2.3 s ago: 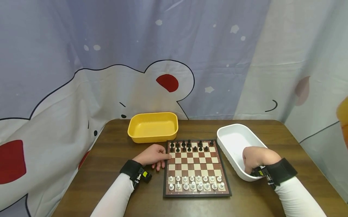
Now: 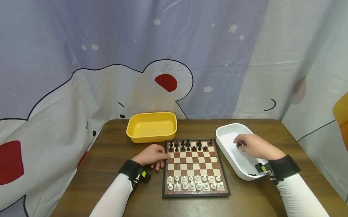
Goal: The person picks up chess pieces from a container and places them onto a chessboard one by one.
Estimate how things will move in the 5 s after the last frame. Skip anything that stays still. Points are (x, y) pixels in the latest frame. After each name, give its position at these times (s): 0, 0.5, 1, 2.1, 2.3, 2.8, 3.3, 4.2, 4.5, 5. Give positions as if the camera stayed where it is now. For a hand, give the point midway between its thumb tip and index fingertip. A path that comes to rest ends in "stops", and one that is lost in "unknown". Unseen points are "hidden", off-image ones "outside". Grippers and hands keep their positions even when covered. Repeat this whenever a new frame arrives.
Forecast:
black chess king: (239, 145) (236, 141) (231, 137) (201, 135) (198, 135) (193, 140) stops
right hand: (233, 145) (231, 142) (226, 138) (197, 136) (195, 136) (191, 140) (191, 142) (192, 139) (198, 134) (214, 131)

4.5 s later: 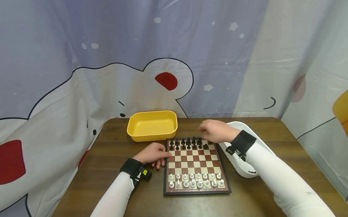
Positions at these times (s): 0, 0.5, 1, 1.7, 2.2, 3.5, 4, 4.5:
right hand: (198, 132) (215, 130) (227, 136) (234, 153) (245, 162) (246, 169) (246, 168) (243, 165)

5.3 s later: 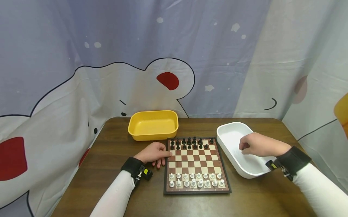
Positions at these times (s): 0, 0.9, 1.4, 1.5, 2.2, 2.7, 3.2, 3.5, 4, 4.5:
black chess knight: (243, 149) (223, 134) (216, 134) (214, 135) (208, 136) (206, 138) (206, 139) stops
right hand: (237, 151) (218, 135) (212, 135) (211, 136) (205, 137) (204, 138) (204, 139) (204, 138) (203, 140) (202, 140)

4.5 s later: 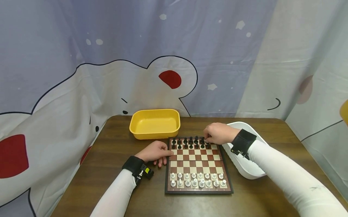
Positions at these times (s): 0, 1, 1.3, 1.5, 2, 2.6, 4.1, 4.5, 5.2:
right hand: (204, 140) (209, 132) (217, 130) (222, 132) (230, 146) (236, 158) (246, 168) (248, 168) (240, 155)

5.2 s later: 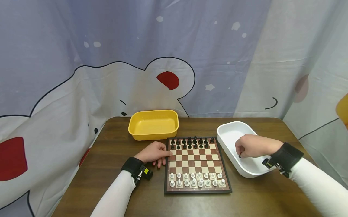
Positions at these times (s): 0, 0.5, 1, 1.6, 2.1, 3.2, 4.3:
black chess pawn: (240, 156) (231, 145) (219, 139) (213, 143) stops
right hand: (237, 154) (228, 144) (217, 138) (210, 142) stops

